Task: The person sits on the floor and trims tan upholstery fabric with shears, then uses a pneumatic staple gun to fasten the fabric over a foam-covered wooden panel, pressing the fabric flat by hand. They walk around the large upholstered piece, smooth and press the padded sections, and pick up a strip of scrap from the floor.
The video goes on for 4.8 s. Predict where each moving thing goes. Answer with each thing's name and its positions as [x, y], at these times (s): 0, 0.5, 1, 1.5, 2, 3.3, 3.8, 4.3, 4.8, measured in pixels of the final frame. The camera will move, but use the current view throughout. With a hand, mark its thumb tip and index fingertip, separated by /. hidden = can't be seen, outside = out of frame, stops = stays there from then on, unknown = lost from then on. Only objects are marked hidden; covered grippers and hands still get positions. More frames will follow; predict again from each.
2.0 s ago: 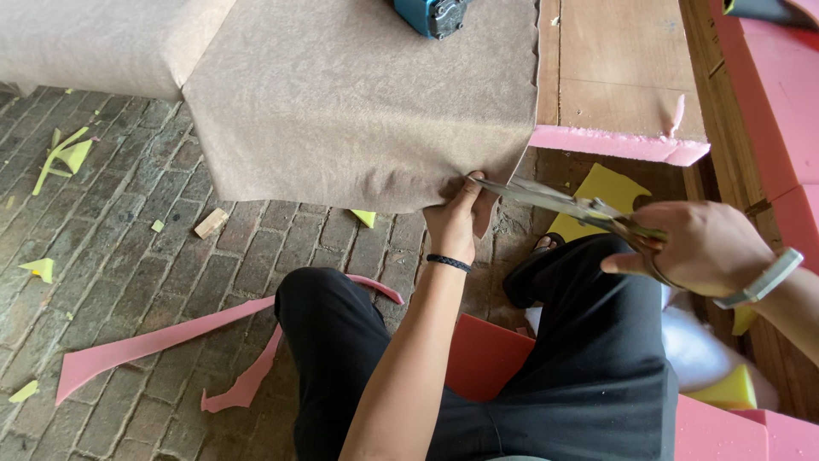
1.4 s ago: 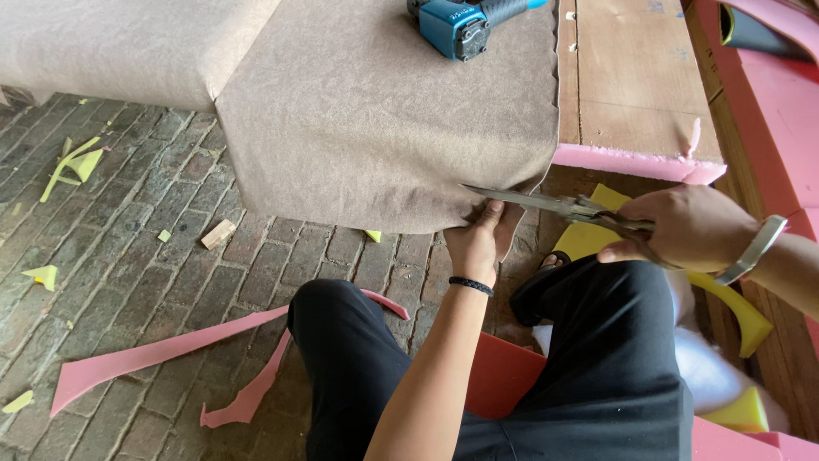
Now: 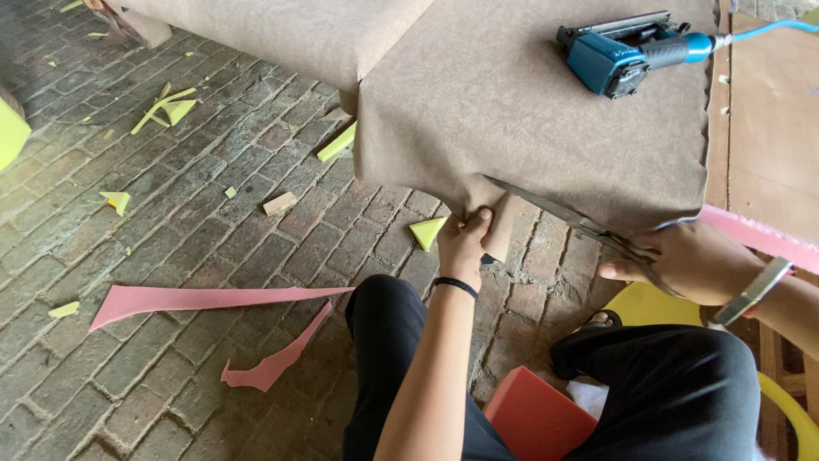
brass-handled shears: [591, 228] [526, 198] [469, 173] [424, 159] [389, 169] [377, 144] [343, 98] [324, 88] [302, 93]
wide tan fabric offcut: [484, 211] [476, 206] [459, 205] [450, 207] [477, 252] [421, 296] stops
narrow tan fabric strip: hidden hidden hidden hidden hidden [318, 94] [342, 115] [330, 120] [314, 142]
left hand: [488, 206]/[482, 201] [484, 211]/[479, 212] [479, 219]/[471, 218] [474, 228]/[463, 231] [459, 245]/[437, 240] [351, 114]/[349, 106] [360, 120]/[353, 127] [354, 142]/[344, 152] [357, 182]/[347, 187]
right hand: [601, 274]/[633, 273] [529, 247]/[555, 244] [477, 220]/[517, 215] [429, 198]/[465, 206] [403, 206]/[429, 215] [374, 159]/[401, 134] [365, 151]/[390, 140] [329, 145]/[359, 134] [305, 133]/[341, 126]

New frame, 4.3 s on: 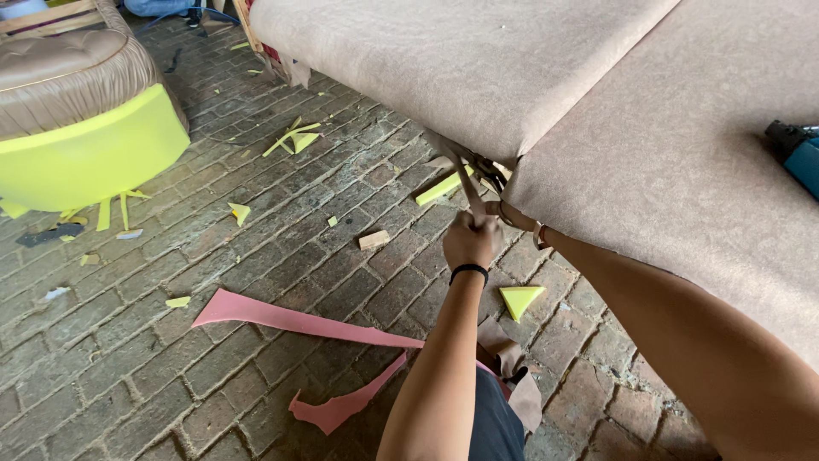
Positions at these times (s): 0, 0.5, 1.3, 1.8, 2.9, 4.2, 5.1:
brass-handled shears: [479, 164] [451, 163] [416, 146] [411, 153] [710, 132] [808, 152] [808, 152]
blue pneumatic staple gun: [799, 154] [799, 154] [799, 154] [799, 154] [799, 154] outside outside
narrow tan fabric strip: [470, 190] [447, 208] [448, 216] [463, 235] [442, 274] hidden hidden
left hand: [490, 215]/[477, 224] [483, 255]/[471, 259] [488, 272]/[478, 273] [503, 284]/[487, 281] [417, 259]/[436, 259] [816, 320]/[809, 358] [771, 343]/[748, 371]
right hand: [467, 219]/[497, 208] [442, 199]/[478, 195] [421, 188]/[441, 173] [398, 182]/[446, 187] [701, 180]/[707, 195] outside outside

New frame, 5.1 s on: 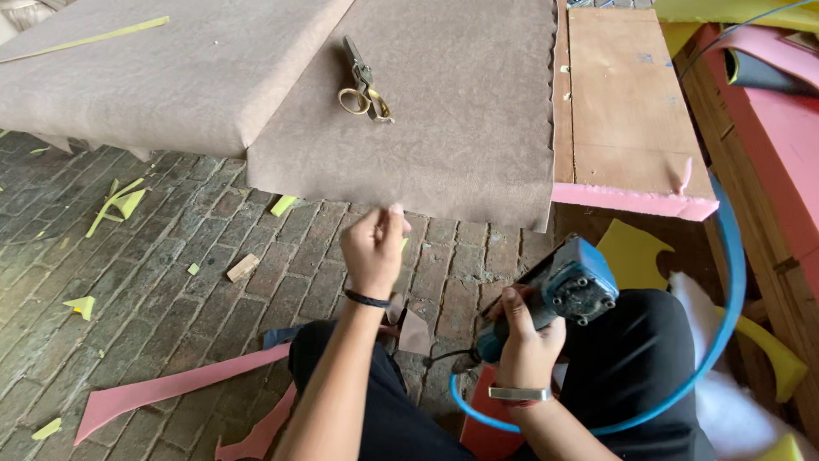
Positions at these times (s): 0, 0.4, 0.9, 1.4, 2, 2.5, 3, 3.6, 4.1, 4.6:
blue pneumatic staple gun: [553, 297] [473, 255] [435, 247] [441, 290] [427, 253] [420, 250] [423, 248] [548, 238] [539, 246] [550, 236]
left hand: [398, 198]/[407, 220] [442, 145]/[453, 114] [434, 193]/[456, 147] [428, 186]/[447, 146] [420, 166]/[442, 144] [420, 165]/[442, 143] [417, 165]/[447, 140] [517, 198]/[535, 145] [523, 195]/[558, 165] [499, 181]/[507, 140]
right hand: [509, 292]/[513, 299] [445, 239]/[442, 240] [428, 219]/[425, 223] [447, 278]/[435, 281] [445, 250]/[436, 258] [439, 242]/[435, 266] [443, 241]/[430, 252] [522, 216]/[534, 220] [517, 230]/[524, 236] [518, 218]/[533, 218]

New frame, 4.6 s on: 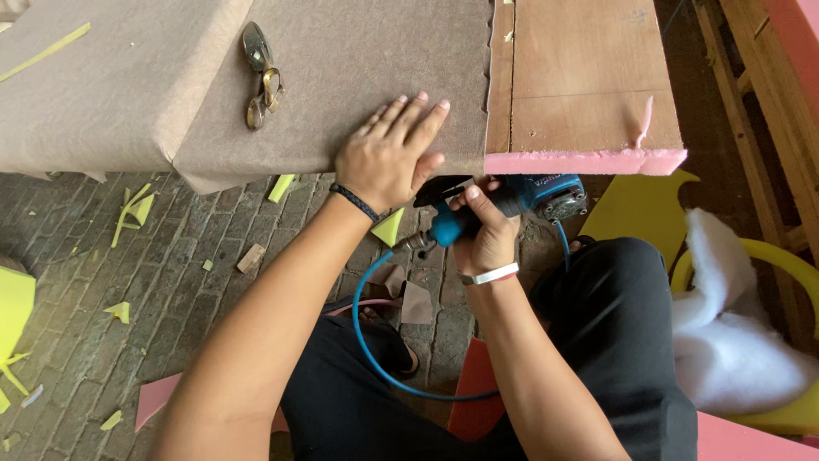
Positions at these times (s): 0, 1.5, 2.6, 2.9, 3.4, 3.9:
blue pneumatic staple gun: [514, 205] [461, 245] [381, 232] [333, 243] [263, 239] [242, 217]
left hand: [442, 151]/[446, 99] [464, 148]/[480, 118] [238, 187]/[210, 171] [212, 166]/[218, 167] [230, 156]/[234, 160] [247, 156]/[246, 154]
right hand: [471, 191]/[491, 187] [482, 241]/[474, 258] [406, 222]/[401, 243] [355, 228]/[336, 240] [282, 222]/[282, 243] [260, 205]/[222, 203]

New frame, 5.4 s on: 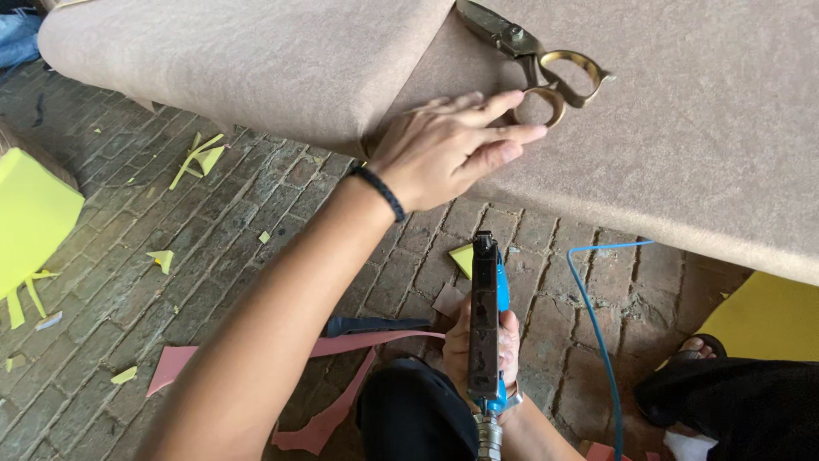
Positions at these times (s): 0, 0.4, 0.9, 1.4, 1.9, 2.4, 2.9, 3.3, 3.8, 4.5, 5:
blue pneumatic staple gun: [488, 318] [504, 320] [495, 281] [512, 303] [458, 277] [422, 239] [524, 305] [533, 315] [516, 290] [816, 405] outside
left hand: [515, 162]/[541, 135] [509, 200]/[548, 165] [514, 173]/[538, 142] [506, 177]/[531, 133] [433, 177]/[444, 122] [405, 134]/[450, 114] [532, 224]/[572, 144] [532, 181]/[583, 146] [505, 159]/[574, 135] [756, 266]/[770, 178] [814, 185]/[809, 123]
right hand: [509, 312]/[488, 294] [528, 317]/[504, 297] [518, 274]/[492, 256] [540, 296]/[526, 287] [484, 276]/[449, 259] [450, 234]/[441, 252] [545, 297]/[528, 287] [567, 312]/[546, 293] [540, 279]/[523, 272] outside/[808, 388] outside

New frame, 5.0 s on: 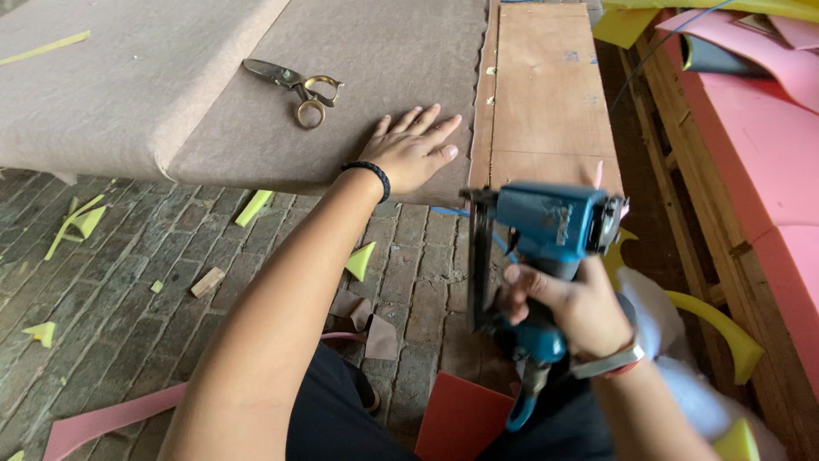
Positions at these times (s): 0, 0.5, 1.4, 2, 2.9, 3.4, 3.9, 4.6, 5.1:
blue pneumatic staple gun: [537, 250] [528, 143] [533, 88] [533, 77] [551, 24] [529, 39] [523, 96] [524, 136] [554, 86]
left hand: [455, 149]/[456, 115] [447, 147]/[456, 117] [448, 140]/[447, 108] [446, 137]/[442, 105] [438, 70]/[431, 45] [460, 108]/[445, 81] [457, 172]/[442, 136] [445, 204]/[443, 138] [481, 142]/[448, 117]
right hand: [517, 277]/[518, 259] [504, 173]/[533, 186] [521, 116]/[558, 118] [514, 105]/[537, 111] [539, 49]/[561, 52] [524, 54]/[544, 61] [522, 106]/[547, 115] [519, 144]/[551, 157] [555, 102]/[561, 98]

